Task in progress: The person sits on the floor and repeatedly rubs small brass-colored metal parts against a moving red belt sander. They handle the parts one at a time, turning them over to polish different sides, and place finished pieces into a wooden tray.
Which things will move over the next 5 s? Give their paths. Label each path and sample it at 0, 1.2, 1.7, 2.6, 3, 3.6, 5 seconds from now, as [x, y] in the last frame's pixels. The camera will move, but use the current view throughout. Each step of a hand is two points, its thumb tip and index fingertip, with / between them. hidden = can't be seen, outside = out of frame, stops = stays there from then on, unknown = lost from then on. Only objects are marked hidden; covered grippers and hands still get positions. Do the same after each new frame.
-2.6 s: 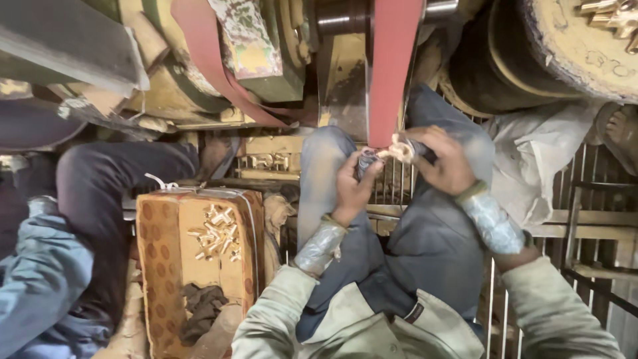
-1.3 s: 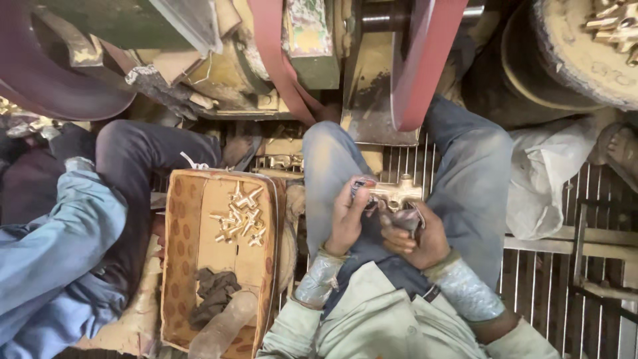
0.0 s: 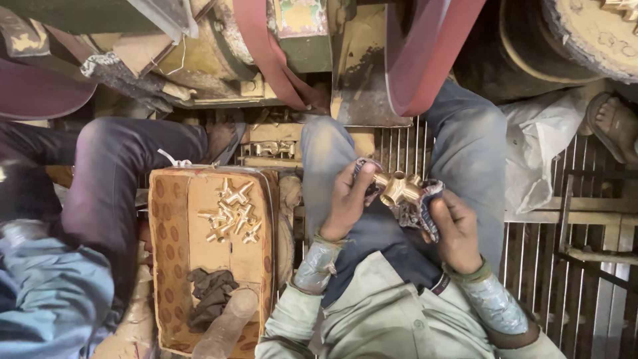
brass cross-shaped tap fitting: [401, 188] [409, 191] [404, 151] [388, 172] [384, 179] [498, 130] hidden
small blue-grey knitted rag: [366, 177] [372, 175] [368, 155] [358, 167] [343, 176] [331, 185] [231, 233]
small blue-grey knitted rag: [423, 207] [428, 200] [423, 149] [404, 174] [413, 177] [524, 147] [411, 179]
left hand: [370, 166]/[380, 174] [386, 168]/[385, 182] [380, 159]/[379, 146] [363, 167]/[371, 163] [352, 180]/[360, 167] [349, 185]/[348, 182] [242, 231]/[221, 227]
right hand: [437, 202]/[420, 200] [424, 209]/[437, 177] [424, 155]/[423, 134] [404, 190]/[411, 169] [403, 189]/[400, 168] [526, 134]/[520, 128] [405, 190]/[415, 172]

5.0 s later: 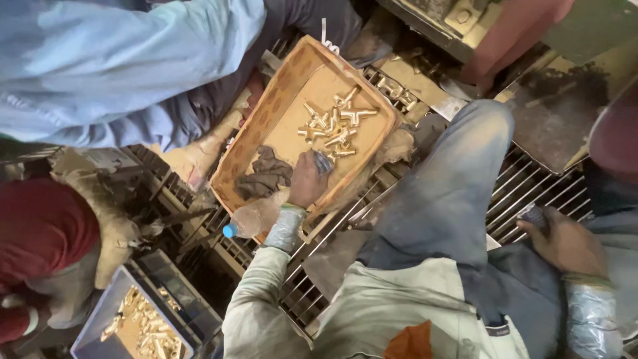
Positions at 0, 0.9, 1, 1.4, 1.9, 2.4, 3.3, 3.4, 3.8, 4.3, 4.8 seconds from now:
brass cross-shaped tap fitting: hidden [417, 213] [449, 244] [505, 315] [560, 242] [577, 234] [587, 190] [580, 187] [586, 208] [594, 182] [574, 186]
small blue-grey knitted rag: [322, 162] [387, 202] [423, 221] [508, 283] [519, 229] [539, 213] [555, 178] [552, 176] [545, 201] [561, 158] [574, 190]
small blue-grey knitted rag: [533, 216] [444, 218] [457, 257] [511, 328] [591, 263] [612, 257] [621, 205] [617, 205] [626, 244] [610, 211] [545, 199]
left hand: [332, 165]/[316, 150] [400, 209]/[407, 200] [438, 238]/[451, 219] [508, 315]/[528, 308] [517, 225]/[532, 220] [548, 218]/[553, 211] [563, 167]/[565, 178] [558, 164]/[563, 176] [553, 184]/[566, 194] [577, 157]/[570, 165] [590, 188]/[576, 184]
right hand: [519, 223]/[540, 211] [451, 226]/[437, 218] [472, 240]/[441, 234] [524, 314]/[507, 287] [574, 263]/[586, 247] [603, 259]/[607, 238] [610, 200]/[620, 196] [601, 197]/[617, 200] [602, 228]/[627, 230] [618, 200]/[620, 190] [562, 190]/[552, 176]

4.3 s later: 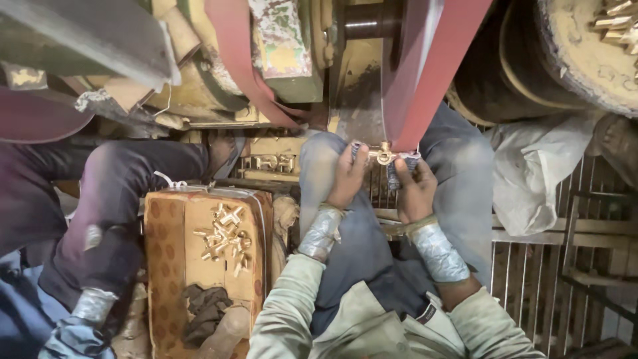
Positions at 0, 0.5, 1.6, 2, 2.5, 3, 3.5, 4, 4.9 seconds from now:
brass cross-shaped tap fitting: [384, 156] [380, 164] [403, 185] [408, 152] [398, 157] [398, 176] [381, 159] [379, 157] [383, 153]
small blue-grey knitted rag: [358, 152] [368, 170] [382, 182] [385, 160] [381, 157] [373, 179] [357, 161] [365, 167] [362, 150]
small blue-grey knitted rag: [403, 169] [383, 179] [421, 193] [430, 149] [419, 149] [421, 175] [404, 173] [391, 174] [405, 163]
left hand: [364, 146]/[368, 152] [374, 164]/[367, 166] [389, 185]/[389, 171] [398, 159]/[400, 151] [388, 156]/[394, 150] [383, 186]/[384, 168] [368, 165]/[372, 154] [379, 165]/[373, 155] [369, 152]/[371, 143]
right hand: [400, 160]/[399, 152] [386, 168]/[376, 162] [418, 199]/[417, 184] [423, 153]/[416, 147] [406, 153]/[412, 146] [419, 184]/[417, 171] [401, 171]/[399, 167] [398, 161]/[389, 155] [403, 162]/[402, 152]

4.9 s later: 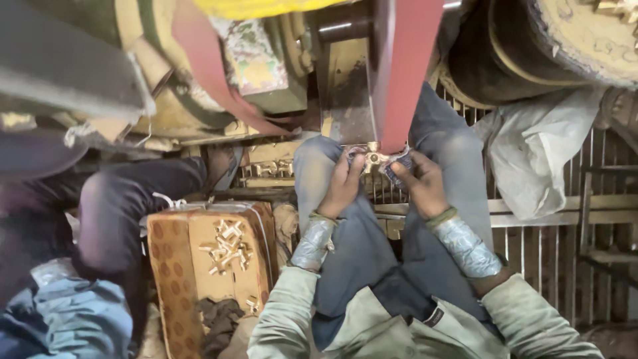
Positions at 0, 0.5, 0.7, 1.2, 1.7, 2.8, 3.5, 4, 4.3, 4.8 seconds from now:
brass cross-shaped tap fitting: [374, 158] [374, 167] [367, 186] [378, 199] [367, 185] [366, 184] [374, 163] [379, 187] [381, 187] [383, 159]
small blue-grey knitted rag: [353, 157] [355, 178] [342, 183] [352, 197] [344, 181] [345, 186] [355, 160] [357, 192] [351, 193] [363, 163]
small blue-grey knitted rag: [397, 166] [402, 173] [401, 197] [401, 204] [397, 194] [396, 186] [400, 171] [401, 182] [406, 181] [408, 149]
left hand: [359, 158]/[361, 148] [355, 160]/[366, 166] [351, 191]/[355, 175] [363, 206]/[364, 183] [351, 187]/[359, 174] [359, 193]/[356, 174] [360, 156]/[366, 159] [366, 203]/[359, 176] [365, 203]/[362, 176] [373, 163]/[377, 160]
right hand: [394, 165]/[393, 155] [394, 173]/[393, 161] [391, 208]/[394, 182] [395, 211]/[393, 184] [387, 197]/[390, 188] [391, 192]/[388, 172] [393, 164]/[392, 161] [392, 196]/[390, 177] [396, 197]/[395, 174] [402, 154]/[397, 146]

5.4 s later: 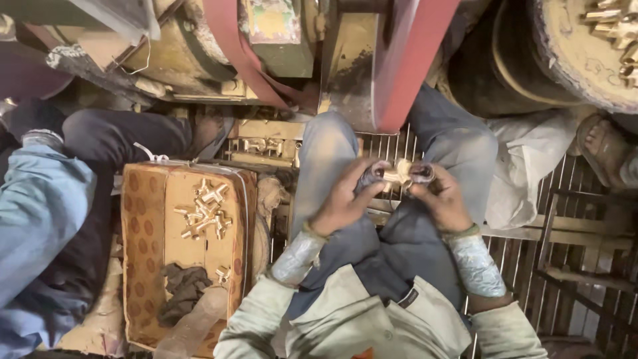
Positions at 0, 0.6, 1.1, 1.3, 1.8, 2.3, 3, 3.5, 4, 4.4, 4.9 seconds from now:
brass cross-shaped tap fitting: [399, 175] [389, 181] [399, 159] [395, 155] [400, 171] [385, 155] [385, 154] [382, 182] [380, 185] [394, 164] [397, 153]
small blue-grey knitted rag: [372, 177] [361, 177] [372, 164] [373, 158] [386, 181] [362, 151] [353, 169] [346, 187] [344, 182] [367, 165] [385, 161]
small blue-grey knitted rag: [421, 176] [416, 188] [425, 162] [424, 156] [424, 190] [411, 170] [386, 167] [413, 187] [413, 194] [424, 171] [414, 161]
left hand: [379, 185]/[379, 163] [372, 179]/[373, 169] [376, 165]/[380, 158] [375, 154]/[383, 151] [379, 164]/[393, 165] [367, 150]/[376, 148] [394, 157]/[382, 145] [358, 192]/[363, 174] [354, 186]/[363, 173] [367, 164]/[378, 160] [380, 150]/[396, 147]
right hand: [413, 188]/[414, 169] [417, 192]/[413, 174] [421, 166]/[416, 157] [417, 160]/[418, 152] [407, 190]/[423, 177] [408, 167]/[405, 159] [388, 162]/[376, 160] [414, 187]/[407, 171] [404, 199]/[404, 181] [410, 175]/[413, 164] [401, 159]/[417, 161]

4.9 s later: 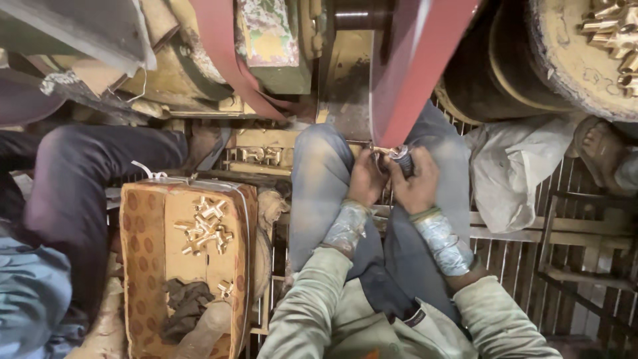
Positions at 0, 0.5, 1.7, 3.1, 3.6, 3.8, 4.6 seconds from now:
brass cross-shaped tap fitting: [385, 152] [379, 182] [364, 201] [378, 154] [383, 158] [385, 160] [366, 157]
small blue-grey knitted rag: [375, 160] [350, 173] [336, 221] [357, 158] [351, 158] [348, 158] [338, 158]
small blue-grey knitted rag: [401, 160] [410, 192] [386, 204] [402, 154] [401, 162] [406, 163] [380, 167]
left hand: [369, 149]/[384, 145] [350, 179]/[362, 168] [348, 221]/[344, 206] [350, 147]/[364, 150] [370, 147]/[388, 141] [377, 149]/[394, 145] [346, 155]/[348, 150]
right hand: [388, 158]/[404, 158] [397, 201]/[404, 183] [369, 212]/[368, 198] [389, 160]/[392, 144] [396, 163]/[402, 146] [395, 167]/[405, 151] [379, 164]/[376, 153]

